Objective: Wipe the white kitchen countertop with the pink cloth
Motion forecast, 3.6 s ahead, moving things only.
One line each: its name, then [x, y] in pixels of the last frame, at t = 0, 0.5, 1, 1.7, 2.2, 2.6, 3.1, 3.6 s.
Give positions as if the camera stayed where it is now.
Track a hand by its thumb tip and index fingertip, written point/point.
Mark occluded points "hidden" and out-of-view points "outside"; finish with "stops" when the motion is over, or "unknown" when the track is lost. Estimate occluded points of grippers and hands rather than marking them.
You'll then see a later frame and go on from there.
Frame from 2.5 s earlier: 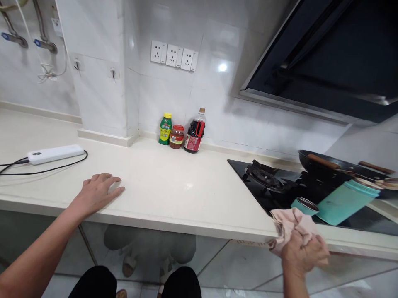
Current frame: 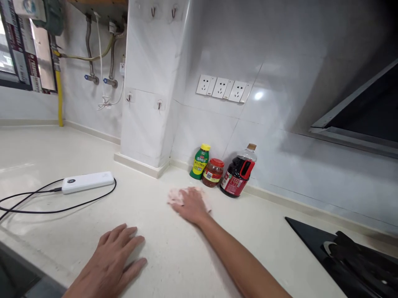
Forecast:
pink cloth: [187, 199] [213, 212] [271, 252] outside [224, 239] [201, 209] [184, 186] [170, 184]
left hand: [142, 261]/[145, 244] [139, 257]/[143, 242] [139, 254]/[142, 242] [135, 257]/[138, 248] [111, 243]/[113, 231] [113, 246]/[116, 233] [112, 247]/[117, 233] [107, 245]/[113, 235]
right hand: [172, 206]/[180, 193] [215, 214]/[213, 204] [260, 251]/[264, 242] outside/[274, 290] unknown

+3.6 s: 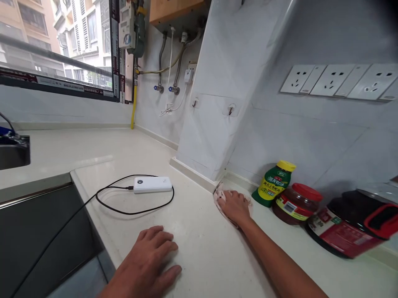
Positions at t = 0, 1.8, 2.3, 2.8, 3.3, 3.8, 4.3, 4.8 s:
pink cloth: [229, 201] [249, 234] [174, 283] [182, 280] [190, 277] [197, 274] outside [238, 225]
left hand: [172, 266]/[178, 256] [168, 251]/[169, 231] [158, 236]/[164, 228] [173, 258]/[172, 248] [173, 251]/[171, 246] [170, 250]/[169, 245] [173, 255]/[172, 248] [171, 247]/[171, 241]
right hand: [220, 199]/[223, 195] [230, 223]/[231, 219] outside/[160, 270] unknown

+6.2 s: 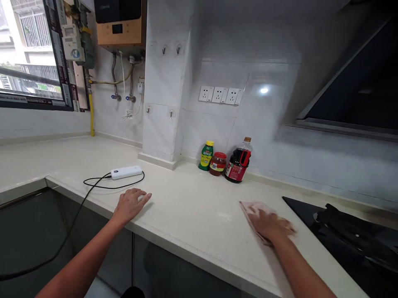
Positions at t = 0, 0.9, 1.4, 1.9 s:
pink cloth: [261, 218] [215, 259] [211, 256] [208, 254]
right hand: [251, 212]/[256, 210] [236, 287]/[224, 259] unknown

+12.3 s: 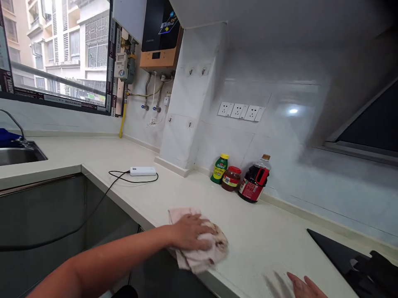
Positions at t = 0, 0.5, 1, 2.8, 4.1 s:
pink cloth: [198, 242] [169, 220] [192, 246] [193, 251] hidden
left hand: [212, 248]/[217, 234] [189, 229]/[190, 213] [187, 224]/[189, 210] [162, 199]/[162, 199] [163, 203]/[162, 200]

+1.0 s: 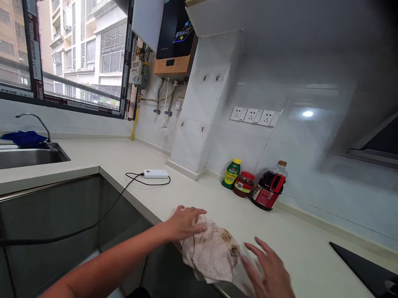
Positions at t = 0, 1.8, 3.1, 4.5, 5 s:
pink cloth: [210, 251] [210, 256] hidden outside outside
left hand: [205, 229]/[205, 214] [178, 202]/[176, 202] stops
right hand: [234, 256]/[233, 242] [203, 267]/[203, 245] unknown

